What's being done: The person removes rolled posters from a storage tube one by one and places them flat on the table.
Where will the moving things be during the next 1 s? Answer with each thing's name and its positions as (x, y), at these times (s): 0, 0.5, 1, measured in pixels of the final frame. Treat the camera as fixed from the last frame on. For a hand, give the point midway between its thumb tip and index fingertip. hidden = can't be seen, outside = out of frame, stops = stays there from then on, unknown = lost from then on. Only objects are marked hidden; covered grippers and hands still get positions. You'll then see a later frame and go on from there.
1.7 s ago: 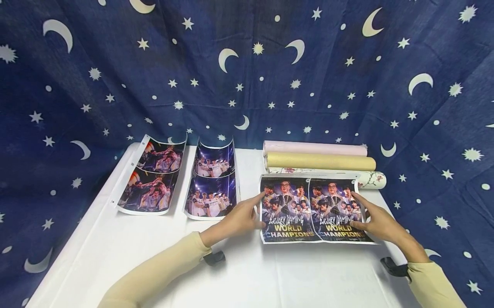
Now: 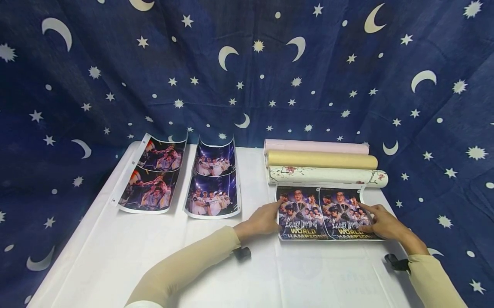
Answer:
right hand: (363, 218) (363, 217) (354, 201)

